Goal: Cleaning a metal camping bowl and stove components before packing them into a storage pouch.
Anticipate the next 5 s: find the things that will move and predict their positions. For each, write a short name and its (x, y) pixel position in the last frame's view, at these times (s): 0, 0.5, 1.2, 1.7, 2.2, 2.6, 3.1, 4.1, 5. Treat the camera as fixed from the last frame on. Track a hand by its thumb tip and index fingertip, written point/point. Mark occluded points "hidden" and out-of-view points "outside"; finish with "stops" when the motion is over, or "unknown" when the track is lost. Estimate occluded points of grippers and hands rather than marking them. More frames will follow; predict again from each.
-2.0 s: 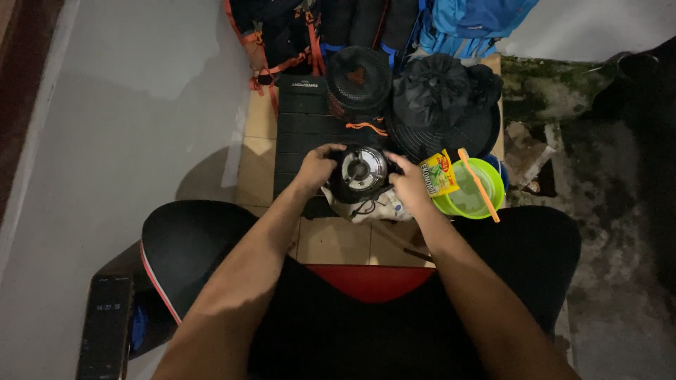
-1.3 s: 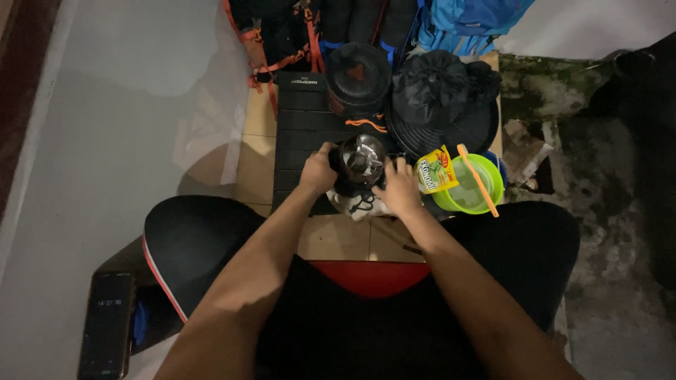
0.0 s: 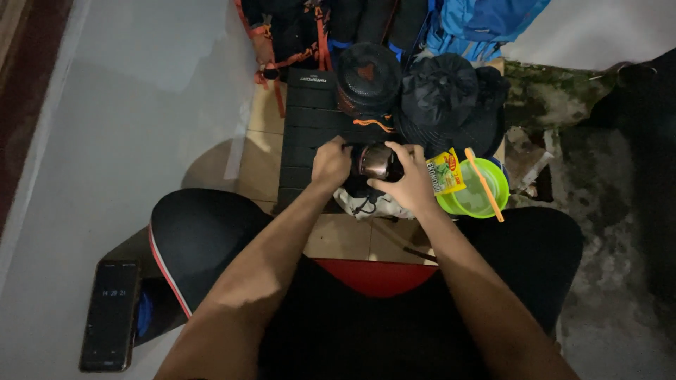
metal camping stove with red base: (375, 163) (390, 148) (386, 154) (381, 157) (372, 174) (381, 148) (395, 148) (380, 167) (370, 169)
black drawstring pouch: (356, 172) (370, 155) (357, 155) (353, 152) (350, 169) (345, 171) (316, 117) (310, 118) (308, 119)
left hand: (347, 148)/(347, 146) (370, 148)/(353, 138) (342, 168)/(346, 157) (345, 156)/(347, 141) (360, 137)/(357, 137) (329, 143)/(327, 143) (291, 120)/(288, 115) (320, 151)/(297, 120) (348, 148)/(342, 153)
right hand: (369, 181)/(386, 143) (378, 167)/(404, 129) (379, 171)/(400, 131) (380, 182)/(391, 134) (378, 202)/(371, 164) (377, 178)/(395, 137) (386, 169)/(419, 129) (376, 183)/(394, 145) (424, 144)/(422, 147)

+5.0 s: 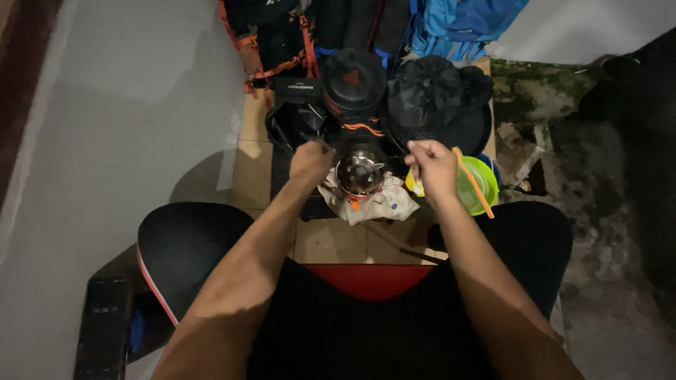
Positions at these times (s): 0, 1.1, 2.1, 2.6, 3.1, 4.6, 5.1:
metal camping stove with red base: (360, 171) (361, 174) (378, 150) (380, 145) (389, 140) (361, 171) (377, 142)
white patterned cloth: (393, 202) (393, 202) (393, 202) (394, 197) (369, 192) (308, 167) (308, 167)
left hand: (338, 151)/(332, 156) (327, 171)/(321, 170) (298, 170)/(283, 155) (377, 209)/(389, 204) (348, 197)/(346, 196) (327, 177)/(325, 177) (340, 143)/(343, 134)
right hand: (411, 144)/(410, 146) (368, 172)/(375, 169) (395, 161)/(400, 154) (400, 157)/(403, 153) (406, 156)/(410, 152) (388, 188)/(395, 168) (412, 158)/(412, 142)

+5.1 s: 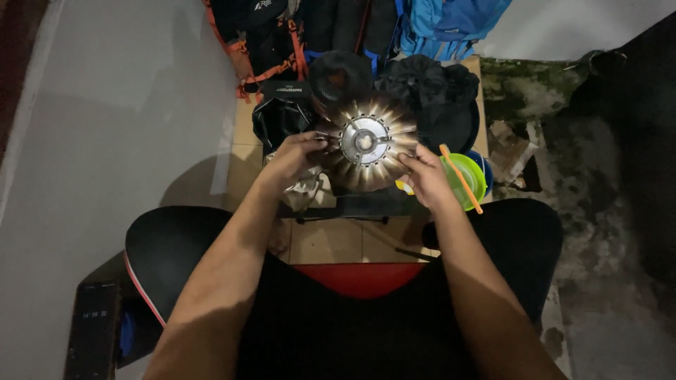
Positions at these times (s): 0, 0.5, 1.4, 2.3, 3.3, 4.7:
metal camping stove with red base: (365, 142) (369, 139) (364, 145) (365, 153) (374, 158) (359, 162)
left hand: (328, 144)/(332, 135) (336, 142)/(335, 135) (322, 155)/(327, 144) (338, 141)/(334, 146) (330, 132)/(338, 125) (348, 129)/(346, 128)
right hand: (400, 157)/(400, 141) (404, 157)/(402, 140) (398, 157)/(399, 143) (387, 159)/(390, 141) (409, 156)/(369, 158) (352, 184)/(380, 135)

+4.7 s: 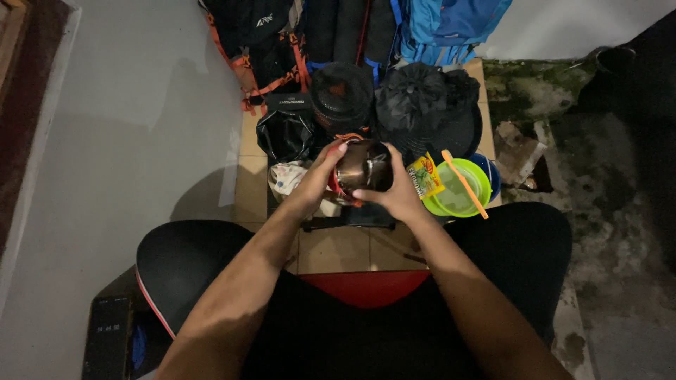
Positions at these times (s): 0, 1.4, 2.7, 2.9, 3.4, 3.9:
left hand: (347, 139)/(346, 138) (319, 126)/(337, 146) (340, 134)/(351, 148) (345, 134)/(352, 142) (340, 137)/(343, 143) (338, 138)/(346, 155)
right hand: (354, 193)/(381, 143) (390, 179)/(393, 139) (355, 184)/(362, 155) (357, 184)/(363, 156) (355, 176)/(358, 158) (357, 179)/(363, 155)

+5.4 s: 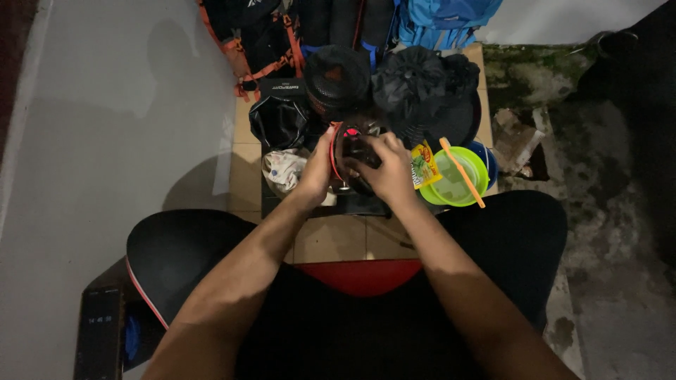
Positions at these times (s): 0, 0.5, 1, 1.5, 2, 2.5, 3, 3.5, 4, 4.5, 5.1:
left hand: (332, 125)/(342, 136) (341, 122)/(346, 139) (338, 128)/(344, 145) (339, 122)/(349, 142) (338, 124)/(349, 141) (336, 126)/(344, 143) (338, 125)/(345, 138) (342, 115)/(344, 117) (336, 122)/(338, 124) (334, 121)/(338, 127) (337, 119)/(343, 131)

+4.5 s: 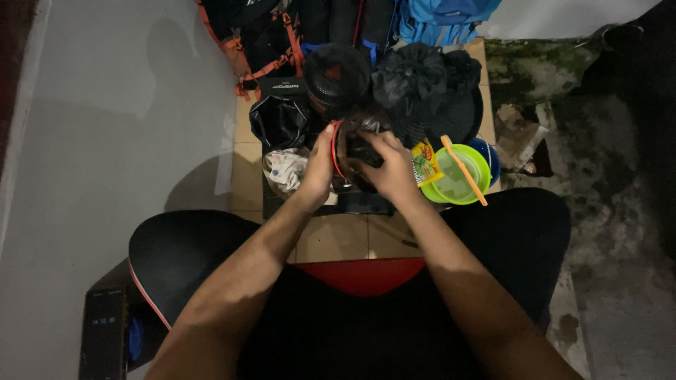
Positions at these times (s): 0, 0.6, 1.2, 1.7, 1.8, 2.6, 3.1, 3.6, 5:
left hand: (334, 121)/(339, 126) (337, 119)/(344, 130) (336, 119)/(345, 130) (335, 123)/(344, 137) (338, 121)/(345, 135) (338, 120)/(351, 137) (338, 122)/(345, 135) (335, 120)/(345, 134) (347, 126)/(352, 142)
right hand: (353, 158)/(357, 131) (352, 158)/(361, 135) (358, 162)/(362, 137) (355, 163)/(361, 137) (354, 163)/(363, 138) (351, 164)/(359, 136) (355, 162)/(361, 136) (356, 165)/(361, 138) (369, 173)/(366, 153)

